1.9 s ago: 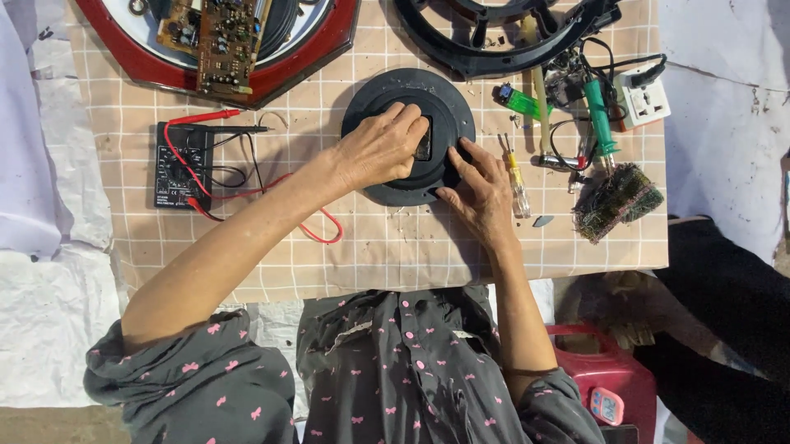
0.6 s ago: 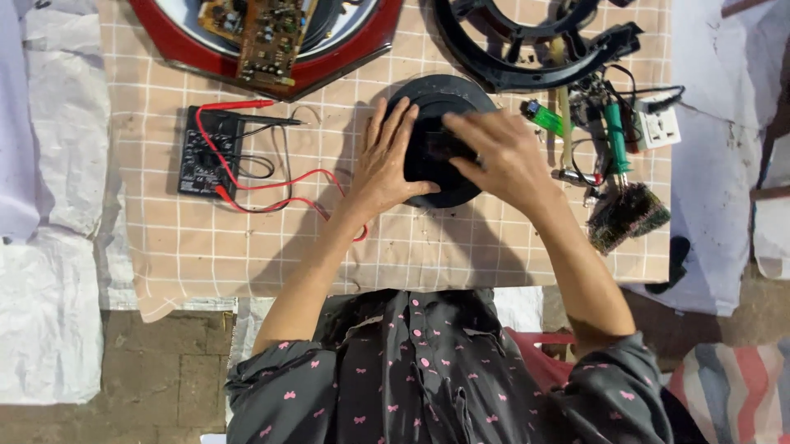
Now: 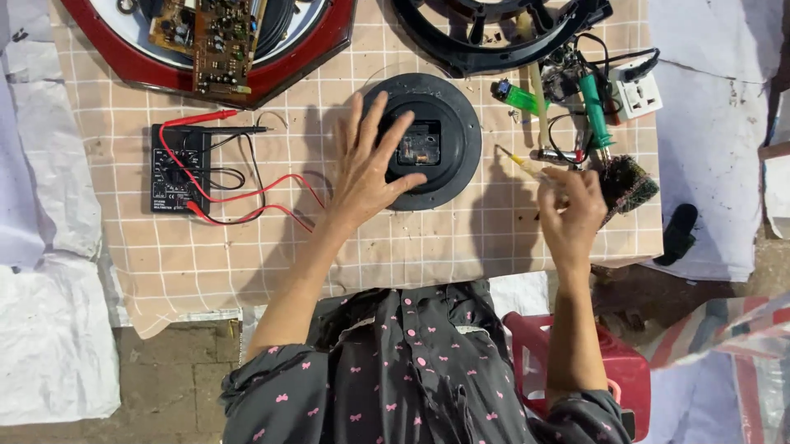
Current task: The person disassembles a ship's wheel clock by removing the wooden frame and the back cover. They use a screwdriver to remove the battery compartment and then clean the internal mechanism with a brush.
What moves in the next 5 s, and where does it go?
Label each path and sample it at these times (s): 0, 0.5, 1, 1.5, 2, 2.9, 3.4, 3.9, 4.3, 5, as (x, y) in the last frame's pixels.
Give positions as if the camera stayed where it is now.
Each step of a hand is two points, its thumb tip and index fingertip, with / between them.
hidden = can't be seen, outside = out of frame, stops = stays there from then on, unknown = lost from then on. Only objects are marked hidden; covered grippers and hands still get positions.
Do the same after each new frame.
small square black clock movement: (418, 144) (422, 144) (425, 142) (425, 144) (425, 143) (403, 121) (395, 126) (401, 135) (384, 134) (376, 143)
yellow clear-handled screwdriver: (531, 166) (510, 166) (474, 158) (484, 148) (517, 143) (500, 159) stops
left hand: (430, 179)/(410, 115) (431, 157)/(424, 132) (435, 158)/(424, 130) (437, 161)/(424, 130) (436, 166)/(421, 132) (398, 119)/(405, 101) (360, 124)/(381, 114) (367, 139)/(391, 127) (349, 135)/(379, 126) (340, 151)/(372, 135)
right hand: (545, 188)/(546, 172) (514, 166)/(521, 158) (474, 155)/(479, 152) (507, 138)/(506, 145) (515, 159)/(525, 153) (420, 175)/(439, 117) (421, 175)/(440, 119) (459, 172)/(473, 135) (496, 180)/(503, 153) (503, 179)/(506, 161)

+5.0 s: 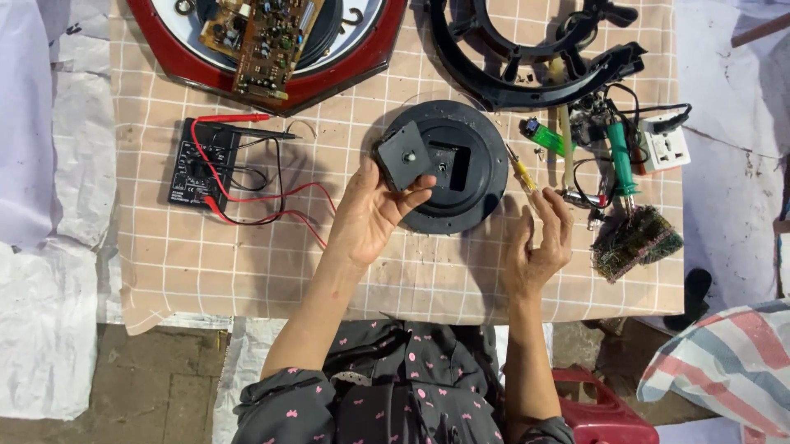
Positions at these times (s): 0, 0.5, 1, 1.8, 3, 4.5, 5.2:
round black plastic back cover: (442, 166) (442, 166) (442, 166) (442, 166) (446, 167) (325, 121) (237, 167)
small square black clock movement: (405, 157) (428, 197) (431, 204) (350, 125) stops
left hand: (369, 158)/(403, 147) (435, 219)/(437, 187) (413, 223)/(408, 192) (341, 121)/(329, 104) (392, 174)/(384, 147) (270, 167)/(241, 146) (185, 223)/(151, 204)
right hand: (528, 209)/(533, 191) (456, 215)/(449, 200) (456, 213)/(448, 219) (498, 217)/(503, 203) (498, 219)/(506, 197) (503, 219)/(508, 202) (451, 189)/(449, 169)

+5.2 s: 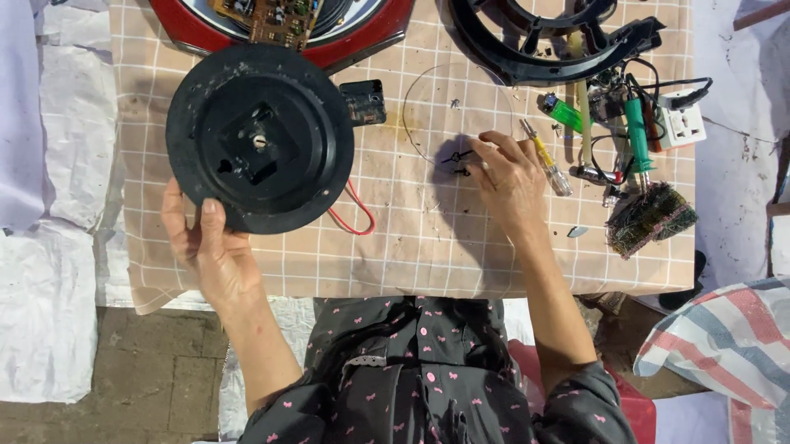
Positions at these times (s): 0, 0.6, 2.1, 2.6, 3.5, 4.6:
round black plastic back cover: (259, 139) (238, 156) (288, 128) (274, 137) (244, 143) (240, 156)
small black clock hands: (459, 163) (464, 164) (586, 191) stops
left hand: (208, 197)/(171, 178) (188, 214)/(149, 194) (231, 183)/(195, 161) (218, 195)/(179, 171) (197, 203)/(156, 182) (194, 215)/(151, 195)
right hand: (473, 166)/(472, 145) (481, 156)/(484, 152) (593, 201)/(598, 202) (483, 119)/(483, 109) (514, 127)/(532, 111) (522, 106)/(539, 85)

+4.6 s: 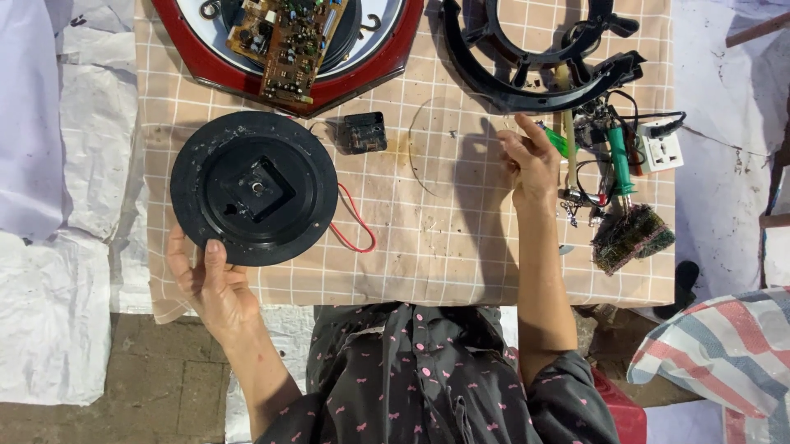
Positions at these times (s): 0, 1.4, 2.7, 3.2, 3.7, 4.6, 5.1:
round black plastic back cover: (254, 187) (313, 173) (447, 185) (457, 176) stops
small square black clock movement: (363, 132) (363, 132) (363, 132) (363, 132) (363, 132) (366, 132) (411, 154)
clear round glass disc: (463, 148) (522, 89) (521, 79) stops
left hand: (214, 240)/(177, 223) (260, 224)/(226, 201) (399, 202)/(379, 173) (410, 188)/(395, 160) (412, 189)/(397, 155) (371, 162)/(365, 112) (421, 185)/(414, 129)
right hand: (510, 136)/(525, 116) (551, 115)/(594, 104) (571, 195)/(572, 193) (558, 207)/(557, 204) (555, 207)/(553, 205) (545, 202)/(547, 200) (550, 202)/(552, 200)

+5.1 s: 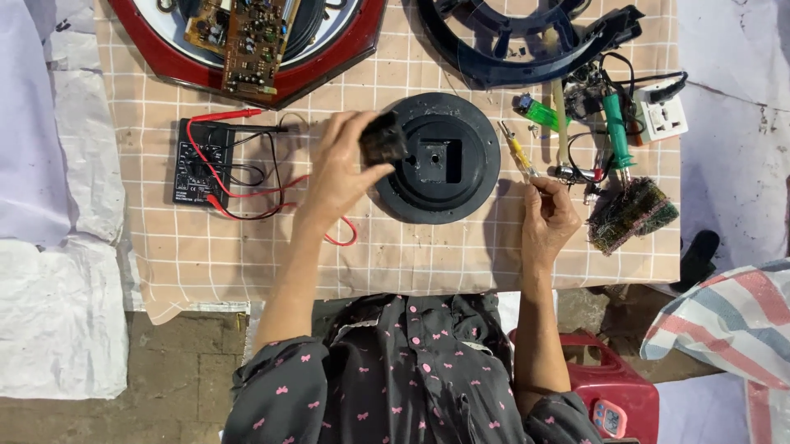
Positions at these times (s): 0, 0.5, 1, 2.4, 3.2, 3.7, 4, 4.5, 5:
small square black clock movement: (383, 139) (395, 172) (414, 164) (438, 162) stops
left hand: (390, 173)/(374, 114) (393, 194)/(394, 154) (420, 196)/(411, 141) (438, 179)/(434, 136) (447, 184)/(448, 149) (444, 174)/(450, 143) (443, 173)/(449, 142) (385, 161)/(355, 125) (390, 157)/(363, 126)
right hand: (532, 181)/(534, 179) (511, 190)/(516, 192) (507, 194)/(510, 189) (506, 193)/(506, 188) (504, 193)/(505, 188) (503, 193)/(504, 188) (505, 193)/(504, 188) (486, 196)/(493, 179) (437, 201)/(443, 170)

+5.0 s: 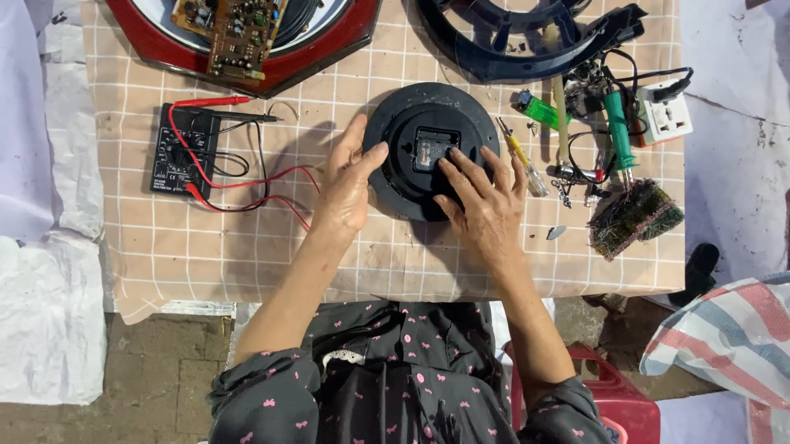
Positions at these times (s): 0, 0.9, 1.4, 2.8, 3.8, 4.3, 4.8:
small square black clock movement: (436, 150) (440, 154) (441, 157) (445, 140) (427, 115) (448, 136) (406, 104)
dark bristled scrub brush: (634, 218) (634, 218) (634, 218) (634, 218) (634, 218) (606, 221) (416, 133)
left hand: (384, 147)/(357, 115) (438, 172)/(440, 146) (429, 167)/(457, 133) (423, 108)/(476, 102) (402, 67)/(443, 85) (416, 77)/(478, 109) (358, 60)/(422, 80)
right hand: (433, 193)/(440, 160) (497, 169)/(495, 151) (495, 169)/(490, 159) (472, 140)/(475, 136) (624, 181)/(678, 166) (634, 218)/(662, 221) (419, 134)/(407, 108)

